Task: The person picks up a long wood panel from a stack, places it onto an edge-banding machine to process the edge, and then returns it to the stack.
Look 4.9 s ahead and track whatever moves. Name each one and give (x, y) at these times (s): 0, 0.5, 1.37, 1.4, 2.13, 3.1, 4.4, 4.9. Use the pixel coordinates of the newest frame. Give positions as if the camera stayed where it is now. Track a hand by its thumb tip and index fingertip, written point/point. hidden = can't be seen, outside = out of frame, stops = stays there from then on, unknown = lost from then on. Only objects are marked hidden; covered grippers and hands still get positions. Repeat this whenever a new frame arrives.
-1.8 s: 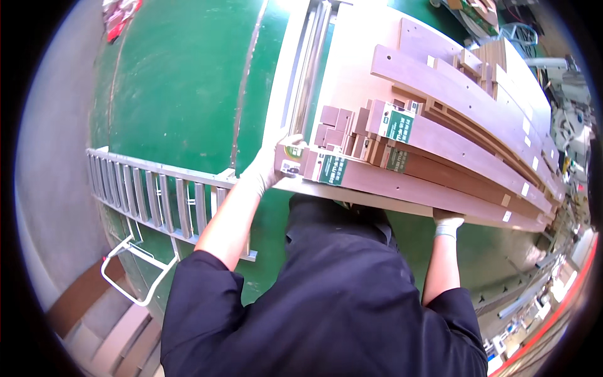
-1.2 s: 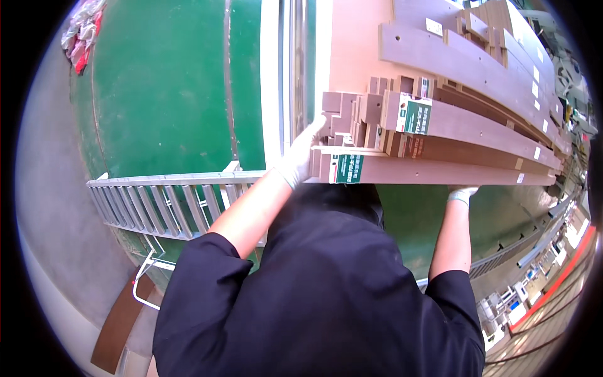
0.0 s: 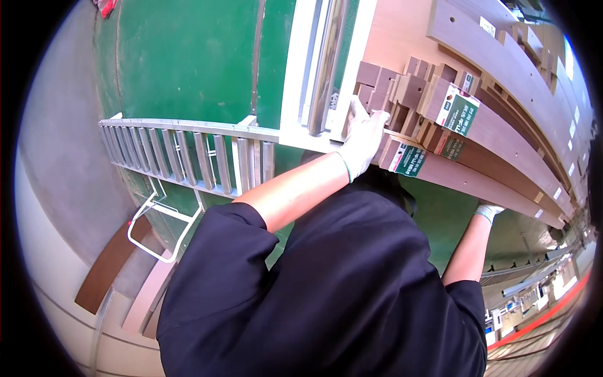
cart stacked with wood panels: (481, 118) (541, 144) (539, 161) (538, 160) (548, 176) (549, 155) (571, 202) (571, 202)
left hand: (382, 117)/(356, 96) (343, 108)/(346, 102) (387, 119)/(401, 121) (389, 120)/(403, 122) (473, 157)/(475, 157) (487, 180)/(485, 174) (562, 225)/(558, 220) (562, 226)/(559, 222)
right hand: (505, 186)/(506, 174) (497, 199)/(496, 175) (511, 208)/(510, 179) (511, 208)/(510, 180) (532, 217)/(530, 192) (452, 259)/(450, 259) (540, 246)/(539, 244) (569, 218)/(569, 213)

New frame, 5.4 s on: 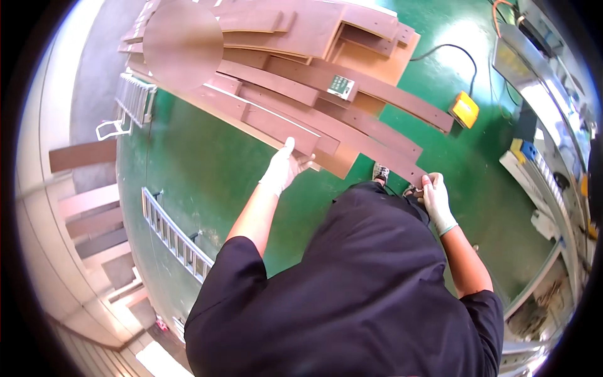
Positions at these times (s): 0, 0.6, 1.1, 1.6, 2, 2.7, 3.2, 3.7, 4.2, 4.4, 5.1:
long wood panel with green label: hidden (180, 92) (216, 116) (266, 130) (386, 210) (487, 257) (484, 268) (494, 256) (478, 332) (463, 349) (498, 328)
left hand: (289, 138)/(303, 141) (241, 94)/(224, 113) (321, 142)/(287, 145) (326, 163)/(336, 161) (379, 187)/(389, 180) (488, 292)/(485, 289) (480, 292)/(472, 288) (491, 277)/(483, 273) (523, 231)/(516, 232) (529, 234)/(520, 228) (509, 253)/(502, 255)
right hand: (424, 176)/(424, 177) (431, 162)/(431, 155) (353, 148)/(349, 135) (450, 203)/(454, 206) (529, 267)/(524, 272) (431, 370)/(429, 368) (385, 363)/(385, 359) (391, 359)/(393, 352) (392, 357)/(397, 356) (391, 357)/(394, 356) (425, 368)/(426, 368)

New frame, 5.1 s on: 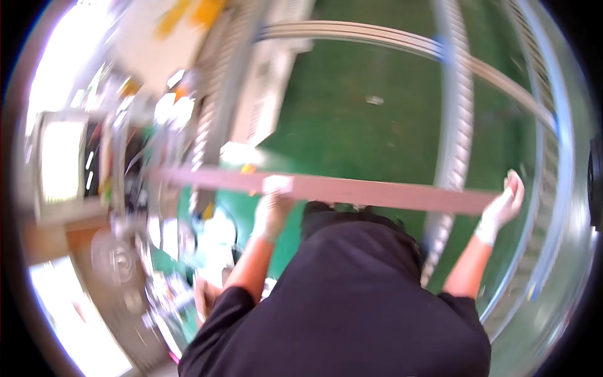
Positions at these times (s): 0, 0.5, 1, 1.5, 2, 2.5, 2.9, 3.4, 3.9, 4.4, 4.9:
long wood panel with green label: (325, 190) (234, 181) (213, 162) (212, 140) (229, 111) (244, 72) (262, 36) (245, 13) hidden hidden hidden
left hand: (276, 187)/(287, 187) (246, 196)/(252, 197) (201, 156)/(204, 158) (193, 137)/(202, 137) (196, 114)/(204, 112) (207, 80)/(216, 78) (219, 47)/(229, 49) (223, 129)/(211, 131) (262, 312)/(264, 309) (266, 340)/(268, 336) (270, 295)/(276, 287)
right hand: (506, 181)/(508, 175) (283, 178)/(287, 161) (290, 158)/(310, 159) (294, 143)/(318, 147) (318, 115)/(341, 124) (334, 72)/(356, 80) (330, 36)/(345, 41) (224, 103)/(214, 97) (209, 134)/(209, 129) (220, 213)/(216, 209) (273, 299)/(253, 305)

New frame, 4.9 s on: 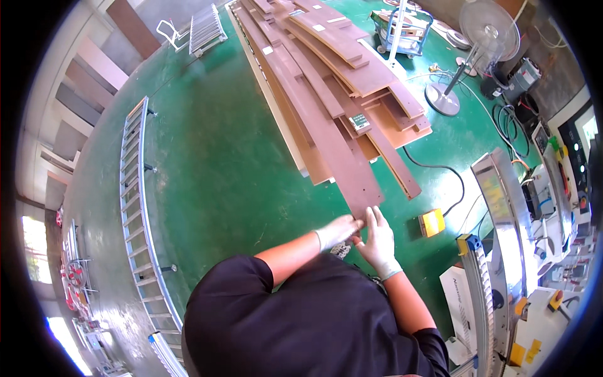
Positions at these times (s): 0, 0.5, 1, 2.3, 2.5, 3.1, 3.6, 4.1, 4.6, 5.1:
long wood panel with yellow sticker: (311, 118) (332, 134) (412, 199) (400, 362) outside (425, 350) (415, 370) outside outside (428, 376)
left hand: (361, 221)/(361, 229) (328, 162)/(334, 166) (317, 133)/(330, 139) (410, 146)/(421, 144) (443, 178)/(449, 178) (429, 301)/(434, 302) (372, 353)/(366, 354) (456, 298)/(448, 304) (439, 319)/(432, 323) (448, 322)/(441, 322)
right hand: (360, 237)/(372, 209) (383, 289)/(400, 266) (415, 344)/(432, 326) outside outside outside outside outside outside (392, 355)/(382, 358)

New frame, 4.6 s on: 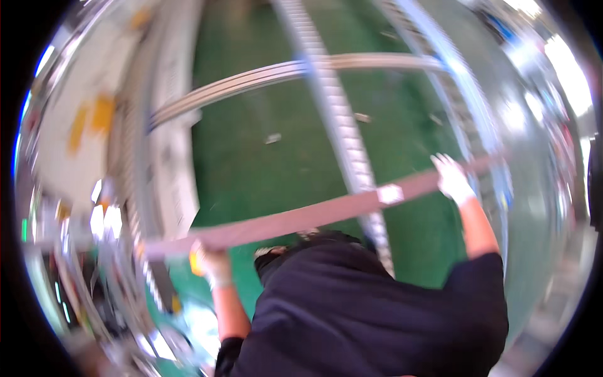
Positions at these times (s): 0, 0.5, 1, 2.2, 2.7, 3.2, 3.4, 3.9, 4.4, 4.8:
long wood panel with yellow sticker: (334, 209) (203, 258) (168, 241) (141, 218) (135, 178) (125, 126) (131, 100) (113, 98) (113, 98) hidden
left hand: (197, 240)/(204, 233) (185, 241)/(194, 235) (136, 252)/(140, 249) (131, 224)/(137, 219) (130, 189)/(138, 187) (124, 152)/(136, 148) (145, 164)/(147, 165) (162, 252)/(159, 252) (178, 306)/(176, 302) outside
right hand: (441, 176)/(434, 160) (252, 219)/(264, 210) (191, 219)/(208, 210) (183, 199)/(203, 194) (181, 157)/(201, 154) (185, 117)/(192, 114) (159, 115)/(163, 106) (151, 228)/(149, 222) (148, 217)/(153, 209) (153, 253)/(155, 249)

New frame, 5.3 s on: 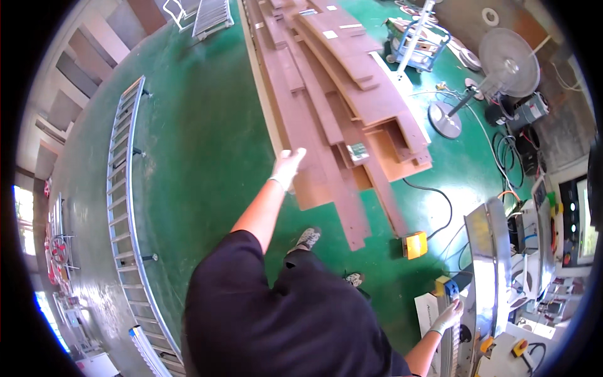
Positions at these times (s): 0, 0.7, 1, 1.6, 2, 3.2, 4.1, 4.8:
long wood panel with white and green sticker: (281, 94) (289, 104) (288, 140) (336, 253) (360, 329) outside outside (412, 364)
left hand: (300, 151)/(296, 155) (317, 190)/(319, 197) (279, 123)/(286, 126) (315, 167)/(325, 175) (374, 320)/(374, 316) (435, 320)/(427, 325) (408, 360)/(399, 358) (473, 319)/(464, 317)
right hand: (457, 296)/(459, 298) (326, 229)/(338, 199) (339, 304)/(356, 277) outside outside outside outside (382, 376)/outside

